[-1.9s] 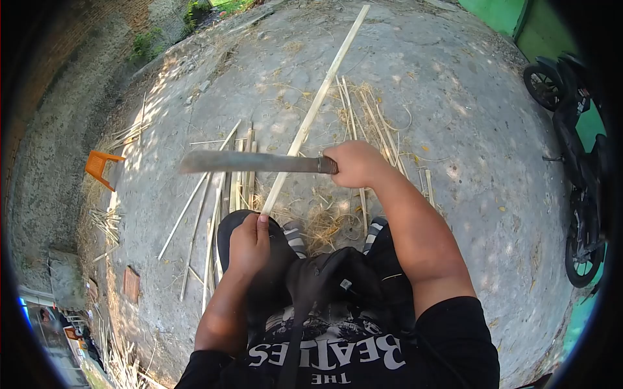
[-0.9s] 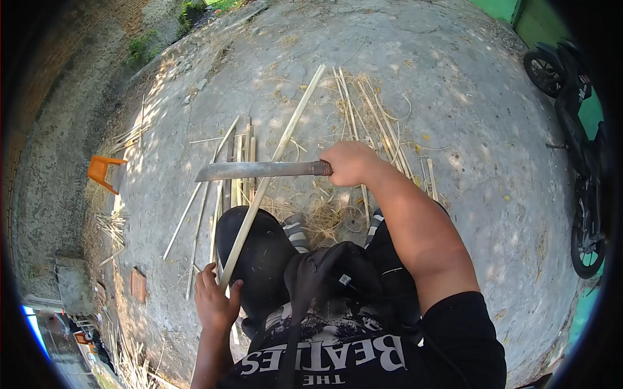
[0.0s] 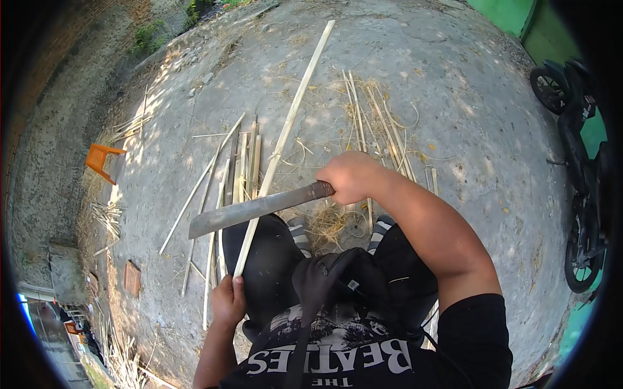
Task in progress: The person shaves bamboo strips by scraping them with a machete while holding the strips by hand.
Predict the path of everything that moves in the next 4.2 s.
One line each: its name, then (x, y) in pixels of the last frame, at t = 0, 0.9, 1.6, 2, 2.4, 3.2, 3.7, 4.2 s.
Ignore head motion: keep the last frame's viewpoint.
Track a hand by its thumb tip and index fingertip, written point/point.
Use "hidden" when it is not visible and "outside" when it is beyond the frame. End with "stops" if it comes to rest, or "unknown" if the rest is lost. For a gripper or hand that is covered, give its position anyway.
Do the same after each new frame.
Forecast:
steel machete: (274, 203) (281, 168) (277, 198) (280, 157) (294, 137) (320, 101) (294, 140) (275, 191)
right hand: (338, 193)/(333, 186) (346, 183)/(344, 179) (346, 187)/(341, 180) (345, 179)/(342, 173) (354, 164)/(354, 159) (372, 149)/(373, 144) (352, 169)/(351, 164) (341, 190)/(337, 186)

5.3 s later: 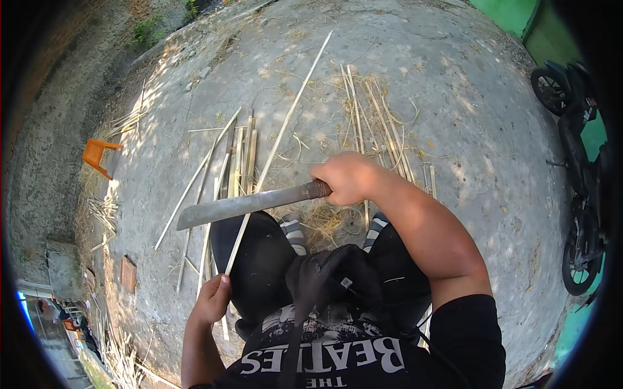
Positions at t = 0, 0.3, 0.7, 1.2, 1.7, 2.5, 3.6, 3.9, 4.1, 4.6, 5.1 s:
steel machete: (267, 199) (282, 140) (283, 141) (266, 196) (271, 184) (291, 154) (268, 192) (273, 156) (261, 192) (263, 207) (268, 189)
long pale bamboo strip: (274, 152) (274, 150) (277, 153) (278, 140) (262, 144) (287, 172) (283, 157) (277, 161) (282, 155) stops
left hand: (225, 275)/(229, 295) (228, 269)/(231, 288) (230, 269)/(233, 285) (224, 267)/(229, 287) (223, 265)/(230, 288) (243, 285)/(236, 299) (236, 281)/(230, 293) stops
right hand: (333, 192)/(331, 183) (334, 172)/(340, 163) (338, 172)/(341, 163) (333, 191)/(330, 186) (337, 188)/(336, 182) (352, 172)/(352, 166) (335, 196)/(332, 191) (336, 174)/(335, 169) (329, 197)/(327, 189) (331, 195)/(327, 189) (337, 186)/(335, 179)

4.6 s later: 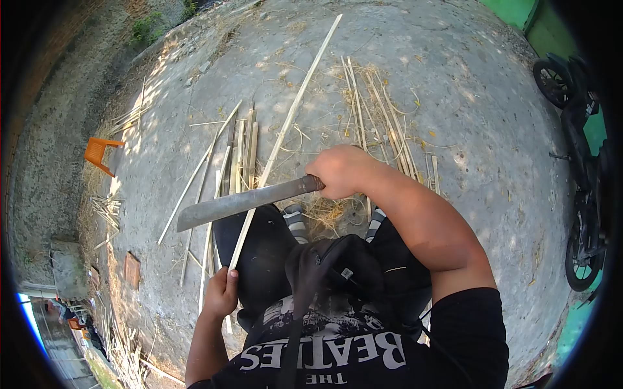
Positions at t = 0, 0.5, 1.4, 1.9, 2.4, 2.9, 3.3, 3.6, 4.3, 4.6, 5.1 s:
steel machete: (263, 196) (267, 178) (272, 155) (287, 131) (290, 122) (277, 160) (285, 137) (282, 134) (280, 172) (275, 171) (268, 162)
right hand: (331, 184)/(327, 178) (336, 174)/(335, 168) (341, 168)/(338, 164) (350, 153)/(349, 148) (352, 140)/(352, 135) (347, 158)/(343, 153) (353, 158)/(350, 154) (348, 146)/(348, 140) (347, 176)/(346, 167) (343, 175)/(340, 170) (335, 172)/(332, 167)

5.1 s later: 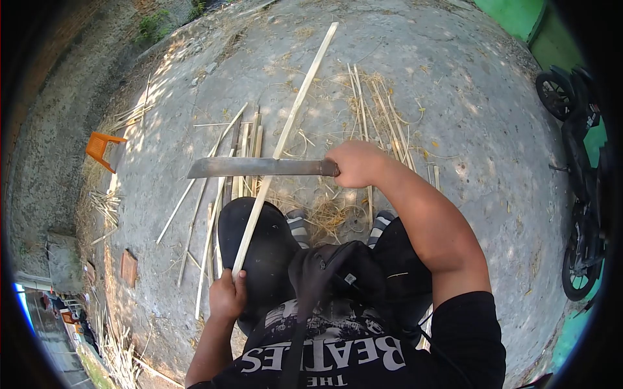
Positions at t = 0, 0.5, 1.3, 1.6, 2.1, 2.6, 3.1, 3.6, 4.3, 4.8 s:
steel machete: (276, 167) (285, 156) (273, 192) (299, 126) (280, 200) (308, 122) (291, 175) (285, 176) (298, 144) (309, 132)
long pale bamboo strip: (280, 147) (281, 153) (287, 142) (288, 149) (290, 145) (296, 144) (292, 141) (289, 139) (293, 142) (292, 155)
right hand: (342, 179)/(339, 174) (350, 166)/(346, 162) (339, 189)/(335, 182) (359, 151)/(358, 146) (343, 181)/(338, 176) (367, 141)/(379, 133) (353, 157)/(352, 151) (349, 165)/(349, 158) (363, 154)/(364, 149) (371, 154)/(370, 149)

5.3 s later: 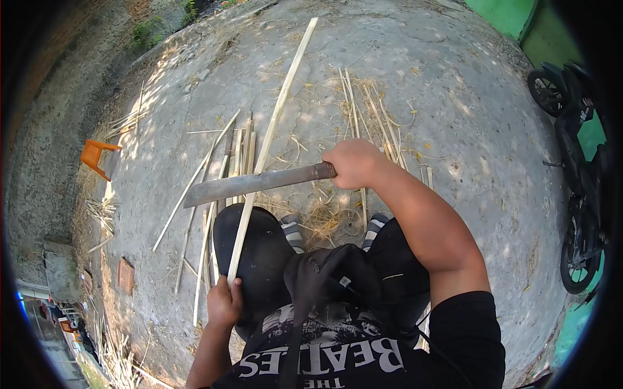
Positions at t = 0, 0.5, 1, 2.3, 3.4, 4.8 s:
steel machete: (273, 180) (281, 163) (291, 143) (269, 204) (273, 189) (276, 206)
long pale bamboo strip: (266, 148) (269, 155) (280, 163) (286, 155) stops
right hand: (339, 176)/(338, 171) (346, 167)/(344, 162) (352, 155)/(352, 151) (329, 191)/(326, 189) (337, 185)/(333, 179) (333, 188)/(328, 185)

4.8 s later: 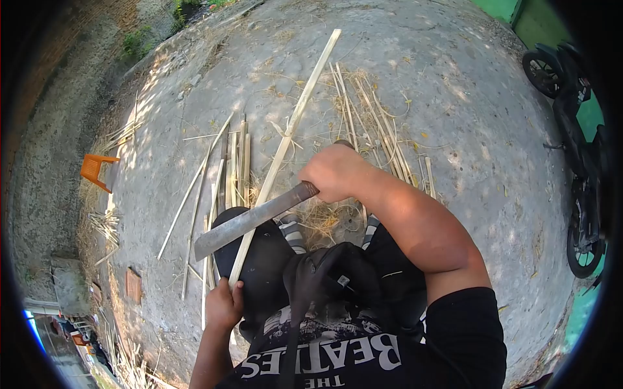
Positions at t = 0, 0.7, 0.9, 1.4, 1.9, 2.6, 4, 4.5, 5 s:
steel machete: (269, 209) (276, 170) (297, 130) (270, 176) (278, 171) (307, 96) (277, 173) (295, 129) (308, 119)
right hand: (325, 187)/(320, 184) (341, 163)/(337, 159) (351, 150)/(354, 143) (329, 175)/(333, 165) (340, 167)/(334, 162) (362, 135)/(364, 132) (338, 171)/(340, 162) (354, 152)/(353, 146) (364, 142)/(363, 137)

